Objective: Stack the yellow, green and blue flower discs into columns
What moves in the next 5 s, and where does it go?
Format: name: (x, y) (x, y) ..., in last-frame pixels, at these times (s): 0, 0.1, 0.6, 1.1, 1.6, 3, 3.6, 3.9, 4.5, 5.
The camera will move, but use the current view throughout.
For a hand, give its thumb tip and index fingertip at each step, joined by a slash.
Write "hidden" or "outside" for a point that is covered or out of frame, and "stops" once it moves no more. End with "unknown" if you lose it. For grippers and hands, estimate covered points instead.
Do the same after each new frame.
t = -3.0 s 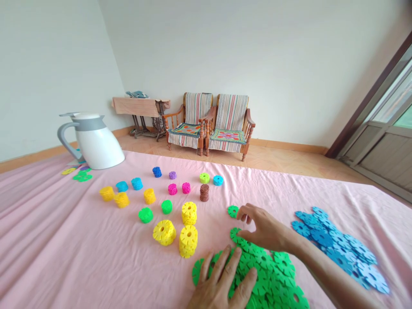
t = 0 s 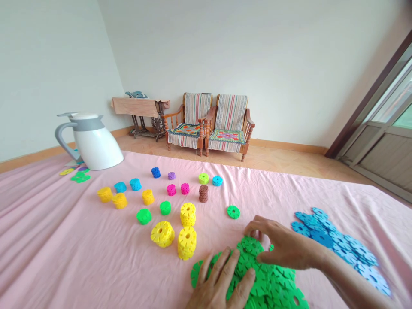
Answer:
green flower disc: (252, 246) (253, 246) (247, 224) (234, 211) (233, 210) hidden hidden hidden hidden hidden
green flower disc: hidden hidden hidden hidden hidden hidden (247, 264) (246, 263) (234, 207) (234, 209)
left hand: (235, 287)/(251, 274) (235, 286)/(250, 273) (233, 286)/(251, 274) (234, 285)/(250, 274) (233, 287)/(250, 273) (232, 282)/(244, 266) (224, 280)/(238, 255) (225, 280)/(239, 257) (223, 278)/(240, 259) (228, 280)/(241, 261)
right hand: (265, 255)/(249, 241) (266, 255)/(249, 243) (253, 231)/(246, 222) (236, 215)/(232, 208) (252, 231)/(245, 225) (236, 216)/(236, 209) (261, 282)/(240, 253) (263, 279)/(240, 254) (233, 213)/(234, 206) (234, 214)/(234, 208)

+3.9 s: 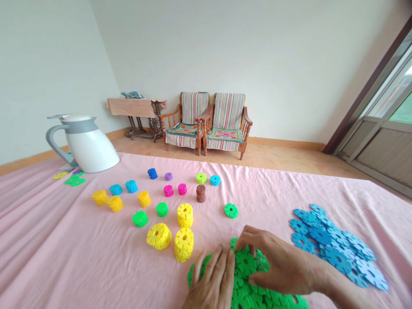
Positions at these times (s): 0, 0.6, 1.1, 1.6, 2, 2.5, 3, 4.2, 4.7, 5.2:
green flower disc: (245, 264) (232, 207) (232, 208) (232, 208) (232, 208) (232, 208) (232, 208) hidden hidden hidden
green flower disc: hidden hidden hidden hidden (246, 262) (246, 262) (247, 258) (232, 208) (232, 208) hidden
green flower disc: hidden hidden hidden hidden hidden hidden hidden (246, 252) (247, 247) (232, 206)
right hand: (261, 280)/(238, 255) (232, 212)/(232, 206) (232, 213)/(233, 207) (246, 245)/(239, 235) (259, 275)/(240, 254) (267, 279)/(241, 254) (264, 269)/(242, 251) (257, 261)/(244, 247) (257, 253)/(243, 240) (232, 210)/(231, 204)

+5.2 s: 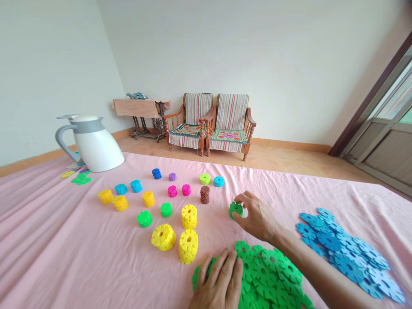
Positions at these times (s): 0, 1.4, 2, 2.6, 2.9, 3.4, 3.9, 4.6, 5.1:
green flower disc: hidden (245, 265) (246, 223) (237, 208) (236, 208) (236, 208) (236, 208) hidden hidden
green flower disc: hidden hidden (244, 251) (244, 251) (244, 251) (244, 252) (243, 211) (237, 208) (237, 207)
left hand: (230, 282)/(241, 265) (225, 281)/(238, 254) (220, 281)/(237, 258) (221, 281)/(238, 260) (220, 281)/(237, 259) (220, 281)/(238, 259) (226, 282)/(238, 261) stops
right hand: (237, 212)/(235, 206) (262, 283)/(243, 261) (251, 231)/(243, 222) (237, 212)/(237, 207) (248, 227)/(243, 220) (259, 265)/(242, 252) (247, 218)/(242, 210) (239, 211)/(239, 205) (288, 263)/(263, 250)

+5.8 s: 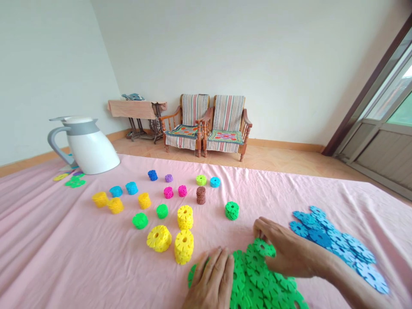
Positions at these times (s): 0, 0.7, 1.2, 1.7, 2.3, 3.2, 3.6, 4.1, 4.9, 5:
green flower disc: (265, 248) (232, 206) (232, 206) (232, 206) (232, 206) hidden hidden hidden hidden hidden
green flower disc: hidden (255, 255) (255, 255) (255, 255) (254, 249) (232, 206) (232, 206) (232, 206) (232, 206) hidden
green flower disc: hidden hidden hidden hidden hidden (253, 268) (253, 268) (253, 269) (243, 211) (239, 204)
right hand: (277, 258)/(260, 244) (236, 211)/(232, 202) (246, 219)/(239, 210) (280, 268)/(249, 258) (271, 259)/(248, 245) (233, 211)/(235, 205) (239, 214)/(238, 205) (272, 283)/(252, 271) (244, 217)/(239, 209) (239, 209)/(235, 203)

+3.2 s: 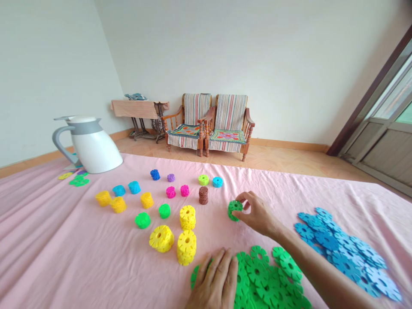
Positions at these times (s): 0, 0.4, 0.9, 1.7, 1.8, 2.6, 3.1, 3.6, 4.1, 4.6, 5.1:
green flower disc: (257, 270) (257, 270) (258, 272) (247, 212) (242, 204) (236, 205) stops
left hand: (225, 282)/(236, 262) (224, 284)/(235, 263) (225, 283)/(237, 261) (225, 282)/(238, 262) (225, 282)/(236, 262) (224, 281)/(235, 263) outside/(247, 267) outside/(263, 278) (238, 295)/(247, 266) outside/(278, 302) outside/(263, 302)
right hand: (236, 211)/(238, 205) (242, 214)/(242, 205) (278, 287)/(257, 274) (248, 218)/(243, 210) (243, 210)/(239, 203) (239, 209)/(236, 201) (282, 245)/(273, 239) (275, 248)/(265, 245) (276, 232)/(267, 229) stops

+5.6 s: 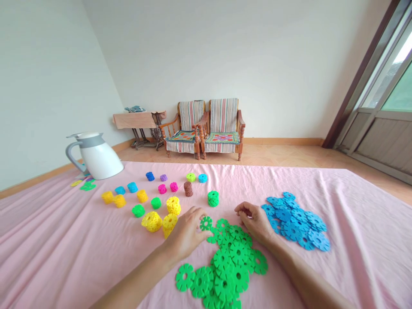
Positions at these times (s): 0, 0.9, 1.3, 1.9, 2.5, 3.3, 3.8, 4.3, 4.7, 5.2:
green flower disc: (212, 236) (212, 236) (211, 239) (205, 222) (206, 220) hidden hidden hidden hidden hidden
green flower disc: (222, 225) (222, 225) (222, 225) (222, 225) (222, 225) (220, 223) (206, 219) (205, 218) (204, 216) hidden
left hand: (207, 234)/(208, 223) (216, 249)/(218, 235) (214, 249)/(215, 240) (204, 227)/(204, 224) (205, 225)/(208, 220) (214, 228)/(220, 225) (201, 226)/(207, 222) (218, 229)/(225, 220) (232, 238)/(246, 235) (228, 242)/(241, 233)

